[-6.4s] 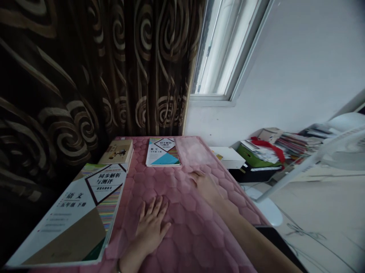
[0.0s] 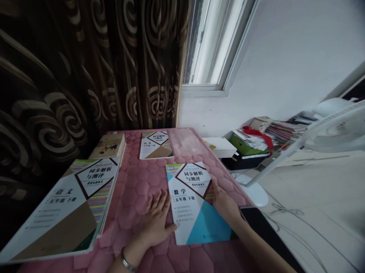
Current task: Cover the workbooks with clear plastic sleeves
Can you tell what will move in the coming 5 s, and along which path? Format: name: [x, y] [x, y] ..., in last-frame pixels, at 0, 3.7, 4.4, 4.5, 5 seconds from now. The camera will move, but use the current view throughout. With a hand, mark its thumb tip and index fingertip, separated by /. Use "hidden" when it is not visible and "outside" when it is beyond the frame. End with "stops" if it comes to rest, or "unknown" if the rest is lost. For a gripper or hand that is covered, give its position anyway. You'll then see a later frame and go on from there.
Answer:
blue and white math workbook: [197, 201] [169, 232] [166, 234] stops
clear plastic sleeve: [168, 220] [169, 180] [163, 180] stops
right hand: [213, 194]/[210, 180] [190, 260]/[179, 247] outside/[176, 254] outside/[176, 254] outside/[179, 256]

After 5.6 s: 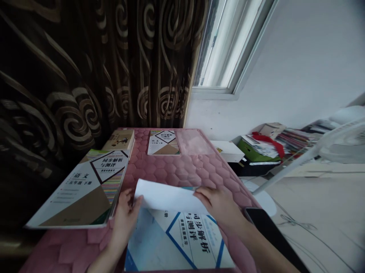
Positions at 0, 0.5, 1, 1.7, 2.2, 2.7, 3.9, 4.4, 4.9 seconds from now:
blue and white math workbook: [177, 231] [171, 218] [172, 214] [173, 212] [173, 211] [172, 210] [171, 209] [171, 207] [173, 204]
clear plastic sleeve: [171, 171] [171, 171] [166, 163] [166, 159] [165, 157] [165, 152] stops
left hand: [139, 194]/[136, 190] [141, 180]/[139, 177] [140, 170]/[140, 166] unknown
right hand: [196, 193]/[194, 200] [150, 183]/[150, 173] [149, 191]/[150, 180] [151, 190]/[152, 178] [152, 190]/[151, 179] [152, 186]/[149, 173] [153, 183]/[148, 172] [155, 180]/[152, 170] [196, 164]/[198, 167]

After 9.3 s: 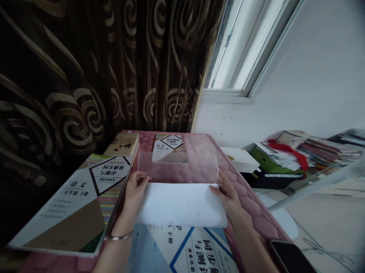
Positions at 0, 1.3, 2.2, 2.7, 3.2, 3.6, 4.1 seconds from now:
left hand: [148, 176]/[145, 175] [147, 175]/[147, 174] [148, 176]/[146, 178] [147, 178]/[145, 174] [145, 177]/[138, 175] [143, 175]/[139, 183] [143, 176]/[141, 179]
right hand: [211, 186]/[216, 170] [210, 181]/[215, 181] [209, 182]/[215, 179] [211, 183]/[216, 183] [211, 183]/[217, 186] stops

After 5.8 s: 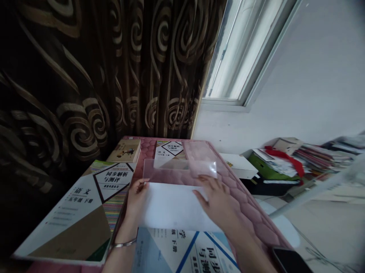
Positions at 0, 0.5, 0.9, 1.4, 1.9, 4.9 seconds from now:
blue and white math workbook: [182, 239] [181, 240] [179, 241] [179, 244] [181, 251] [184, 241]
clear plastic sleeve: [180, 172] [181, 177] [175, 175] [171, 179] [174, 191] [174, 195]
left hand: [149, 184]/[147, 182] [150, 187]/[149, 182] [149, 186]/[148, 182] [148, 189]/[146, 183] [147, 196]/[146, 191] [142, 194]/[141, 192]
right hand: [196, 189]/[194, 180] [174, 194]/[172, 190] [172, 198]/[168, 187] [169, 202]/[165, 191] [159, 224]/[154, 213] [205, 192]/[207, 199]

